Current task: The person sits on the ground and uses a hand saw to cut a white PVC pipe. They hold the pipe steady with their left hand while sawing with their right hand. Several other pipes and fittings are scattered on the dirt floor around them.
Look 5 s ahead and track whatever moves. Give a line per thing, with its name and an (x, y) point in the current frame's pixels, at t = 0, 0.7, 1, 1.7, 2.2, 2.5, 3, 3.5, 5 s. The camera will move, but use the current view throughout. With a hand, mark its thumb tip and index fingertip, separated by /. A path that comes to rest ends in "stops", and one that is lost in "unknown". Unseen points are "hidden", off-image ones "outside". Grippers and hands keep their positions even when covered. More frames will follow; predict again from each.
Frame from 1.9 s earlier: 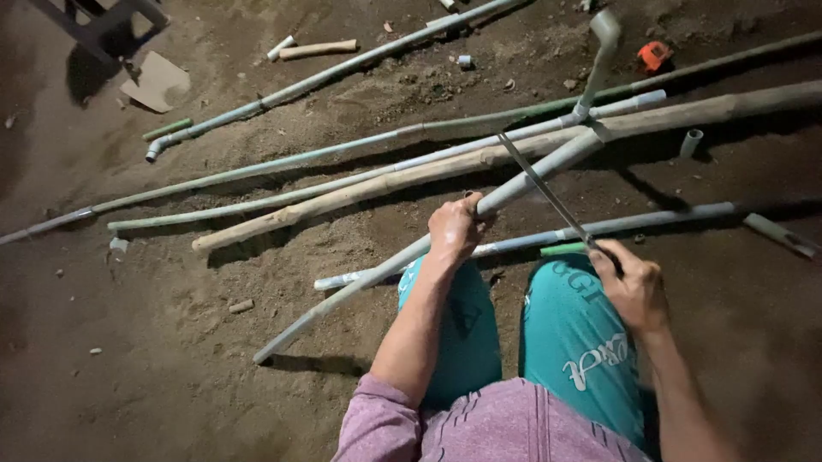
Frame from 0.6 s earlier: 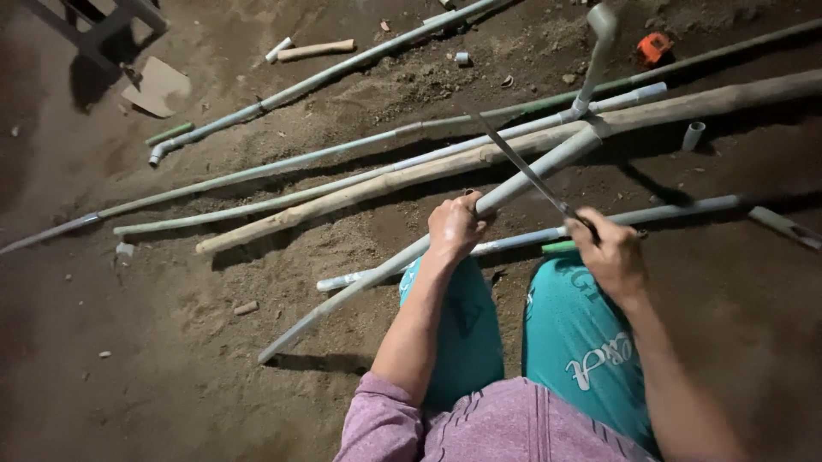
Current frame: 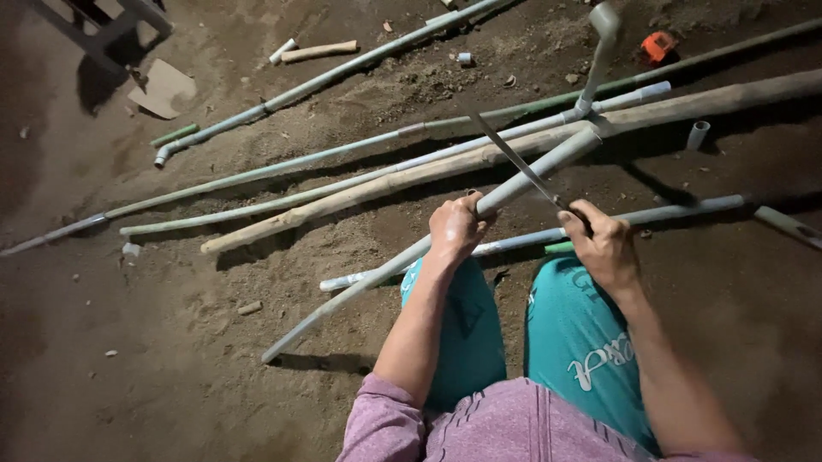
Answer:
thin-bladed hand saw: (524, 167) (522, 165) (544, 189) (530, 174) (545, 191) (528, 169) (534, 166) (565, 198) (533, 167)
right hand: (565, 218)/(570, 220) (560, 215)/(566, 218) (581, 239)/(586, 237) (576, 226)/(579, 231) (590, 246)/(595, 245) (577, 224)/(578, 226) (585, 212)/(579, 211) (610, 265)/(613, 263) (573, 221)/(575, 228)

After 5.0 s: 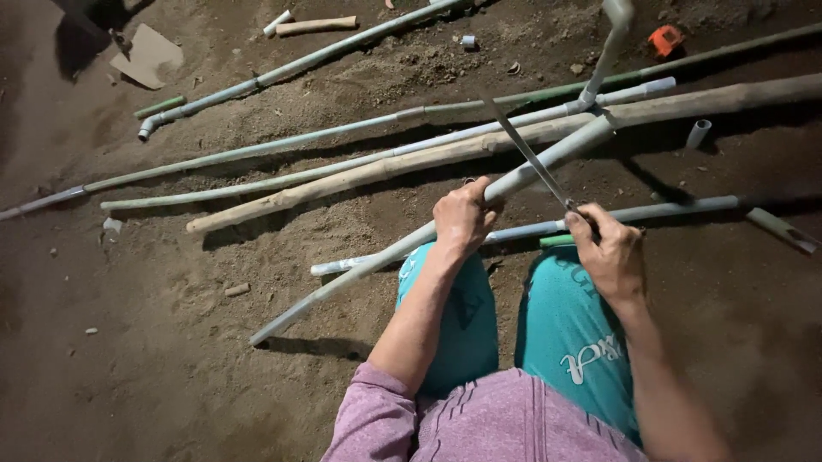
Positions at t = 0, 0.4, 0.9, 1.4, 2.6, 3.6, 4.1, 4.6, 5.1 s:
long white PVC pipe: (415, 240) (417, 238) (416, 240) (417, 239) (421, 247) (391, 226) (380, 229) (397, 227) (404, 237)
thin-bladed hand saw: (534, 160) (550, 177) (550, 181) (537, 163) (552, 174) (530, 132) (547, 127) (540, 174) (534, 181)
left hand: (492, 213)/(487, 197) (495, 211)/(486, 196) (494, 215)/(486, 199) (492, 216)/(486, 197) (506, 212)/(501, 201) (473, 175)/(470, 161) (469, 159)/(459, 153) (474, 183)/(480, 162) (484, 206)/(479, 190)
right hand: (571, 216)/(573, 224) (588, 239)/(587, 247) (590, 240)/(589, 248) (574, 220)/(576, 225) (584, 224)/(584, 220) (580, 200)/(582, 207) (585, 182)/(593, 189) (576, 232)/(588, 244) (572, 241)/(574, 251)

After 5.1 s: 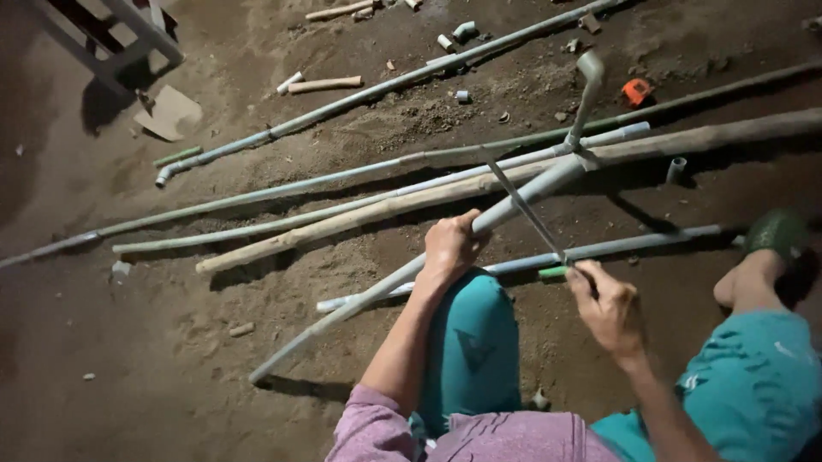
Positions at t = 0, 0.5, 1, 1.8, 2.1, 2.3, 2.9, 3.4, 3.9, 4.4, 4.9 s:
thin-bladed hand saw: (529, 216) (518, 211) (528, 221) (515, 201) (531, 224) (512, 194) (526, 213) (526, 217) (522, 219) (519, 209) (514, 203)
right hand: (569, 270)/(572, 280) (560, 267)/(561, 272) (566, 279)/(569, 287) (547, 251)/(547, 257) (569, 277)/(573, 297) (545, 245)/(548, 258) (560, 267)/(563, 277) (566, 272)/(568, 276) (559, 274)/(563, 279) (557, 263)/(558, 271) (553, 256)/(553, 265)

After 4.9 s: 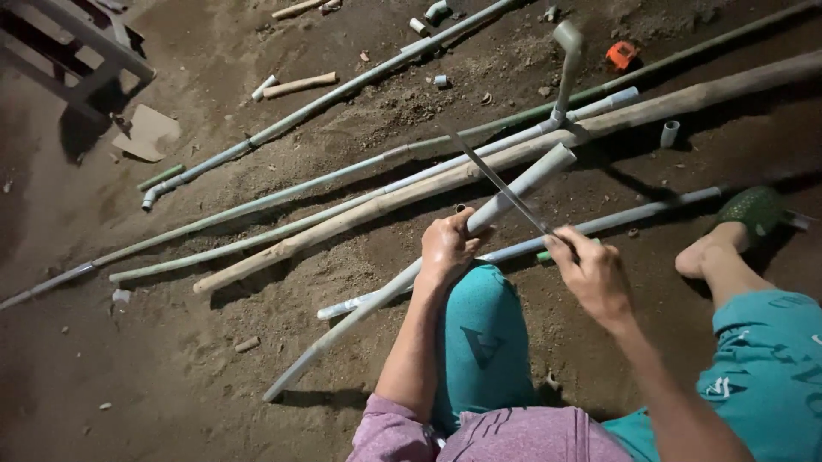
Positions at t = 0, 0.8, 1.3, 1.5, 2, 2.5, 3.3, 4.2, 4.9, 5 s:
thin-bladed hand saw: (505, 189) (536, 220) (534, 218) (520, 201) (526, 207) (534, 220) (512, 193) (533, 208) (501, 182) (493, 174)
left hand: (488, 239)/(478, 227) (490, 237)/(478, 227) (490, 240)/(478, 228) (487, 240)/(481, 226) (488, 240)/(480, 226) (486, 242)/(480, 226) (487, 240)/(479, 228) (481, 221)/(471, 216) (480, 240)/(475, 225) (482, 239)/(477, 225)
right hand: (552, 239)/(553, 248) (584, 280)/(587, 284) (581, 275)/(583, 283) (563, 253)/(564, 261) (570, 264)/(572, 272) (580, 277)/(582, 287) (556, 244)/(558, 252) (581, 277)/(582, 271) (544, 233)/(549, 243) (542, 227)/(546, 236)

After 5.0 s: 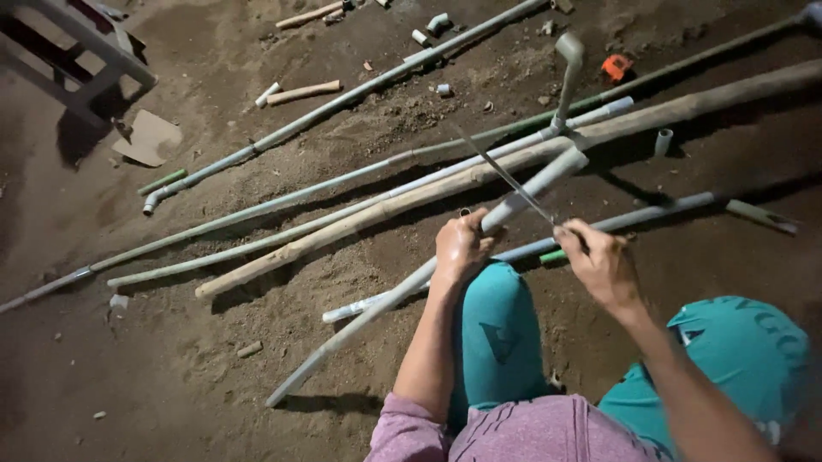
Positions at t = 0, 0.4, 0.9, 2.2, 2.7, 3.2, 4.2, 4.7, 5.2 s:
thin-bladed hand saw: (510, 180) (527, 199) (539, 221) (517, 198) (526, 208) (536, 218) (543, 224) (536, 216) (530, 210)
right hand: (559, 230)/(562, 240) (574, 250)/(576, 254) (587, 275)/(585, 280) (562, 246)/(560, 249) (572, 255)/(574, 259) (585, 270)/(584, 269) (590, 277)/(592, 281) (586, 268)/(586, 273) (582, 264)/(581, 264)

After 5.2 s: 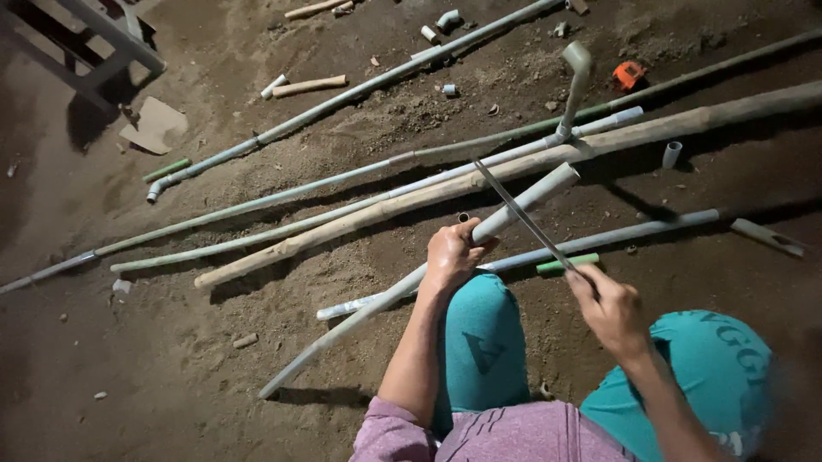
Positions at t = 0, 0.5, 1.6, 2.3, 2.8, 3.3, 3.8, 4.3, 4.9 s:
thin-bladed hand saw: (525, 219) (514, 207) (509, 201) (534, 228) (522, 217) (518, 214) (510, 205) stops
right hand: (574, 277)/(574, 277) (557, 260)/(558, 261) (557, 254)/(557, 253) (580, 283)/(579, 283) (567, 272)/(571, 274) (564, 267)/(565, 268) (556, 258)/(557, 259) (551, 250)/(554, 250) (551, 252)/(557, 253)

